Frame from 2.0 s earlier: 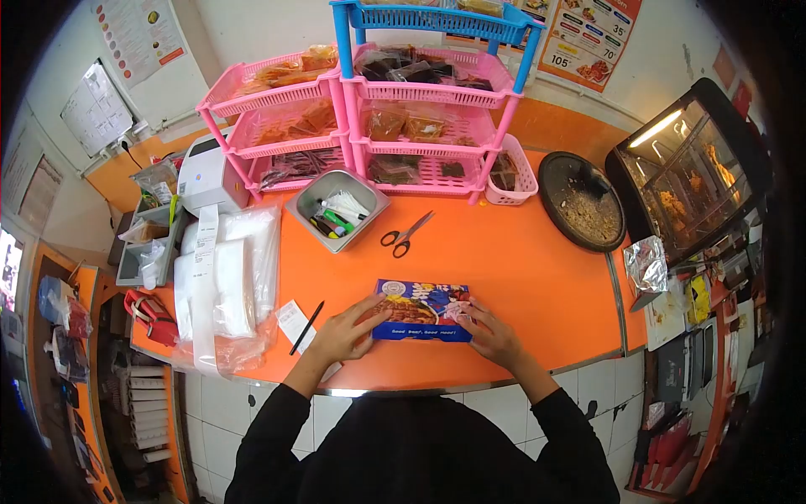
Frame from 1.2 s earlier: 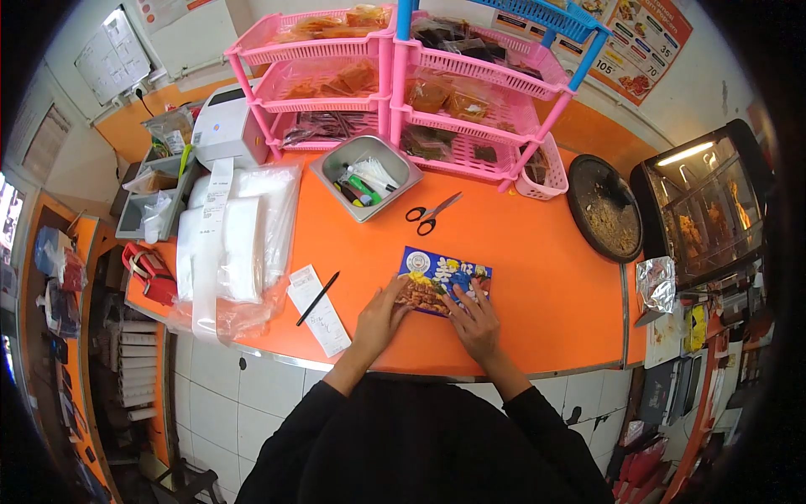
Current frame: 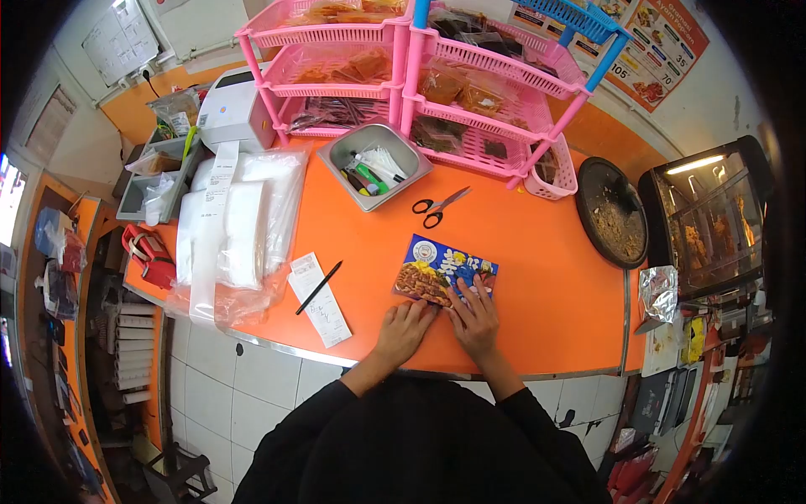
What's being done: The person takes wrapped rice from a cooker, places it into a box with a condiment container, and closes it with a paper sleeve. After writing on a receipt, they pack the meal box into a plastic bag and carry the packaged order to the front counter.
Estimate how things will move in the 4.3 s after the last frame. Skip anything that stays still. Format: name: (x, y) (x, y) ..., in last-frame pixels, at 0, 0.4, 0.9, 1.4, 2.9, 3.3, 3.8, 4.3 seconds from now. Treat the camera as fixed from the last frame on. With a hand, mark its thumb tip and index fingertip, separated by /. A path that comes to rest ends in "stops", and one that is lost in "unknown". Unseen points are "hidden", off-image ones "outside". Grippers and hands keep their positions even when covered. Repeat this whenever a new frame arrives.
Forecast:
long white label strip: (208, 239) (208, 239) (208, 239) (208, 239) (182, 324) (198, 353) (194, 332) (181, 358)
left hand: (423, 324)/(432, 304) (423, 326)/(435, 305) (409, 324)/(416, 303) (284, 340)/(263, 339) (184, 408)/(192, 385) (199, 440)/(192, 412) (197, 439)/(205, 426) (165, 411)/(178, 397)
right hand: (450, 309)/(451, 291) (449, 309)/(450, 292) (451, 312)/(450, 294) (435, 306)/(426, 287) (155, 390)/(163, 377) (156, 391)/(154, 382) (170, 371)/(176, 365) (208, 449)/(206, 422)

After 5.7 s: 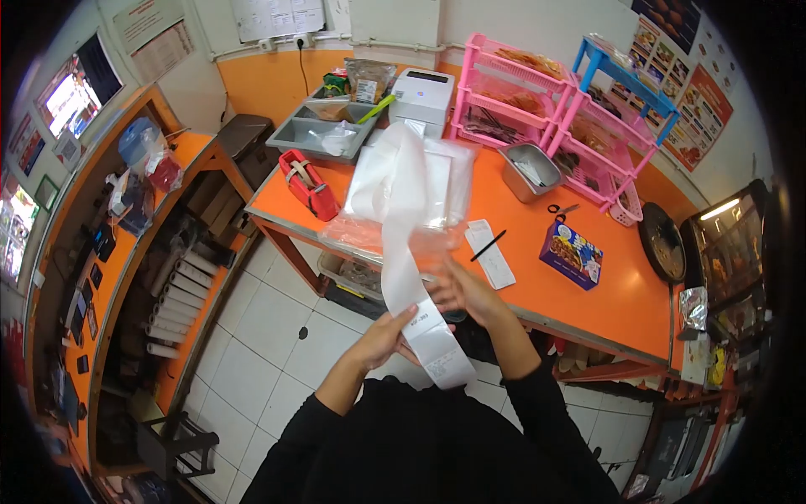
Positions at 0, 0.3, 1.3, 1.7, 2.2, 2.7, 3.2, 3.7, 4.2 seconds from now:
blue printed meal box: (572, 255) (572, 255) (572, 255) (572, 255) (572, 255) (572, 255) (575, 258) (582, 226) (603, 209)
long white label strip: (401, 258) (381, 260) (423, 237) (459, 212) (431, 193) (427, 187) stops
small white sticker label: hidden (424, 335) (436, 317) (483, 294) (603, 262) (614, 251) (609, 239) (639, 238) (615, 228)
left hand: (416, 302)/(437, 307) (390, 272)/(415, 278) (425, 288)/(442, 293) (470, 255)/(481, 260) (497, 179)/(482, 179) (559, 232)/(546, 215) (569, 246)/(549, 239) (577, 208)/(551, 197) (602, 190)/(575, 181)
right hand: (447, 257)/(424, 271) (442, 334)/(435, 328) (454, 314)/(458, 300) (497, 295)/(502, 288) (610, 270)/(619, 262) (614, 260)/(628, 257) (602, 251)/(623, 246) (643, 237)/(659, 233) (616, 227)/(647, 225)

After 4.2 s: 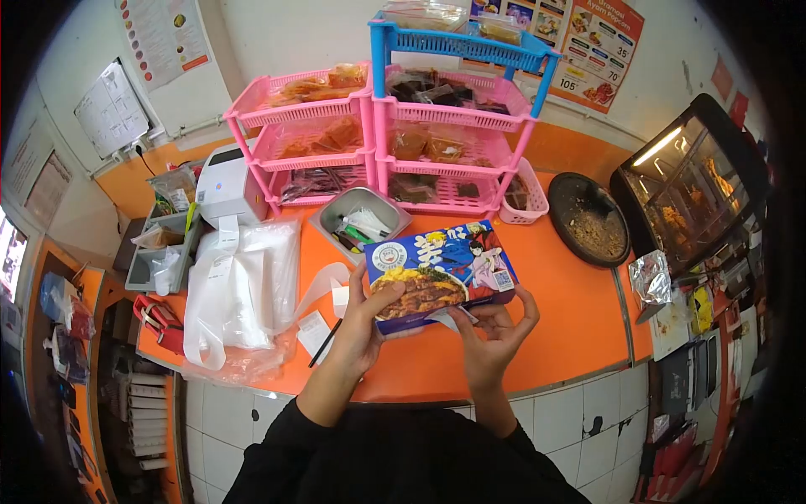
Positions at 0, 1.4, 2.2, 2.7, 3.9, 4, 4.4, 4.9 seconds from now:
blue printed meal box: (440, 276) (463, 333) (478, 329) stops
large clear plastic bag: hidden hidden (213, 324) (161, 306) (166, 338) (164, 338) (153, 354) (119, 336)
left hand: (397, 284)/(374, 260) (371, 340)/(358, 316) (190, 316)/(187, 308) (170, 317)/(164, 296) (120, 350)/(112, 343) (124, 362)/(108, 357) (127, 358)/(135, 354) (103, 370)/(97, 382)
right hand: (449, 316)/(516, 287) (441, 357)/(444, 347) (227, 326)/(228, 322) (154, 300)/(160, 302) (209, 300)/(205, 301) (188, 321)/(191, 313) (149, 347)/(144, 326) (138, 273)/(135, 268)

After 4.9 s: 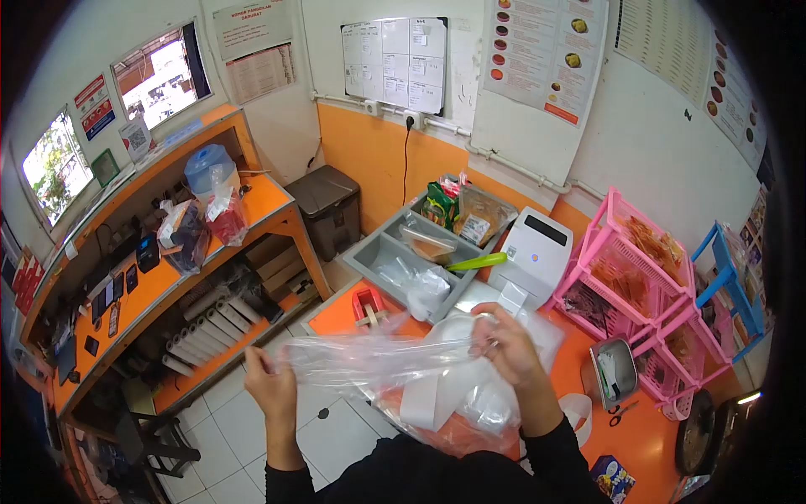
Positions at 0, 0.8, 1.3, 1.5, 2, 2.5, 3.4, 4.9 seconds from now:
large clear plastic bag: (384, 362) (305, 335) (479, 432) (602, 461) (661, 481) (658, 469) (631, 469) (644, 481)
small clear plastic glove: (416, 282) (423, 284) (489, 243) (649, 331) (647, 460) (638, 475) hidden hidden
left hand: (288, 355)/(270, 367) (268, 313)/(283, 329) (400, 426)/(424, 426) (582, 447)/(593, 449) (703, 425)/(714, 428) (662, 434)/(662, 423) (614, 458)/(618, 451) (662, 462)/(657, 463)
right hand: (485, 323)/(475, 308) (430, 276)/(432, 270) (529, 251)/(528, 252) (664, 363)/(666, 357) (637, 485)/(635, 480) (642, 503)/(638, 501) (619, 503)/(643, 467) (641, 499)/(637, 484)

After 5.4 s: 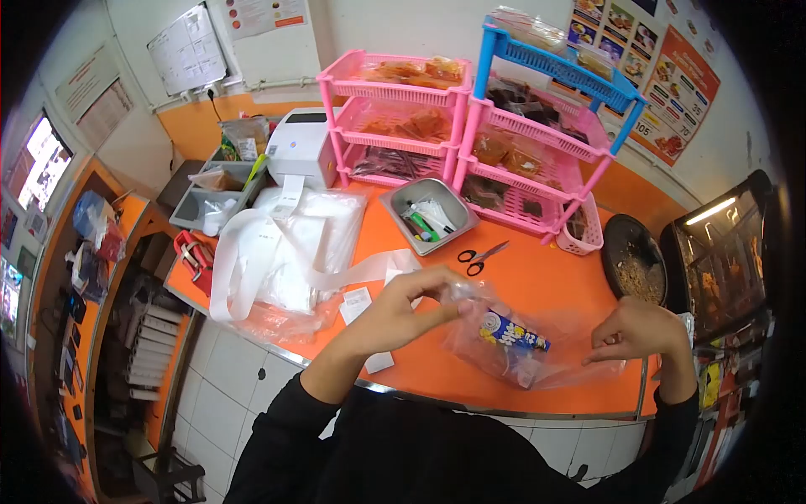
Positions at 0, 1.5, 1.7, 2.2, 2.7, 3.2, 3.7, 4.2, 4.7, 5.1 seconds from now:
blue printed meal box: (511, 340) (510, 356) (497, 357) (494, 337) (501, 339) (500, 338) (499, 339) (497, 341) (512, 325) (488, 334)
large clear plastic bag: (523, 343) (525, 352) (515, 358) (531, 361) (529, 351) (525, 365) (523, 367) (528, 365) (496, 324) (462, 354)
white paper receipt: (365, 330) (502, 345) (487, 351) (484, 326) (481, 338) (481, 352) (482, 353) (484, 347) (485, 308) (475, 313)
left hand: (461, 315)/(465, 289) (483, 341)/(489, 309) (434, 357)/(451, 277) (509, 363)/(520, 324) (506, 352)/(517, 334) (511, 349)/(512, 341) (511, 350)/(514, 345) (520, 357)/(518, 330) (516, 367)/(515, 323) (495, 344)/(492, 312)
right hand: (594, 358)/(606, 351) (512, 345)/(512, 333) (515, 354)/(513, 345) (521, 364)/(520, 343) (610, 381)/(598, 367) (516, 377)/(516, 364) (517, 387)/(518, 374) (511, 383)/(515, 369) (493, 329)/(502, 308) (464, 381)/(457, 353)

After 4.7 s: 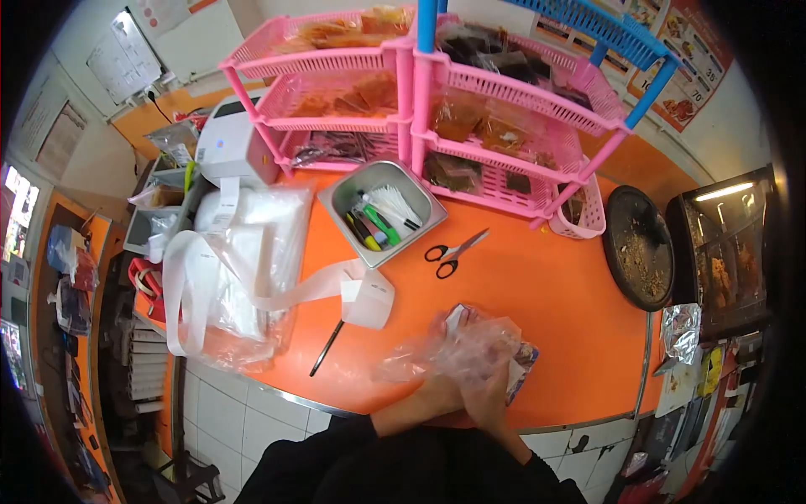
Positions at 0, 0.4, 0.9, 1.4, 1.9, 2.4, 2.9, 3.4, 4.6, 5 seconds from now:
blue printed meal box: (489, 352) (460, 361) (413, 362) (412, 359) (416, 356) (416, 356) (413, 360) (415, 361) (420, 410) (420, 411)
large clear plastic bag: (469, 353) (428, 385) (412, 391) (419, 392) (410, 391) (419, 389) (425, 392) (423, 387) (421, 364) (424, 360)
white paper receipt: (458, 323) (443, 331) (415, 344) (417, 346) (420, 345) (420, 342) (419, 345) (420, 344) (421, 410) (423, 410)
white zip tie: hidden hidden hidden (409, 181) (436, 327) (451, 445) hidden hidden hidden (416, 385)
left hand: (493, 397)/(494, 344) (471, 364)/(467, 329) (432, 403)/(437, 386) (429, 402)/(424, 387) (417, 397)/(417, 380) (402, 402)/(404, 382) (387, 398)/(404, 383) (391, 399)/(392, 382) (401, 403)/(408, 396) (416, 395)/(415, 387)
right hand: (460, 369)/(473, 339) (428, 423)/(418, 394) (387, 184)/(387, 185) (414, 194)/(415, 189) (424, 408)/(431, 384) (421, 406)/(415, 382) (421, 408)/(420, 380) (420, 406)/(424, 376) (414, 378)/(421, 361) (429, 388)/(425, 381)

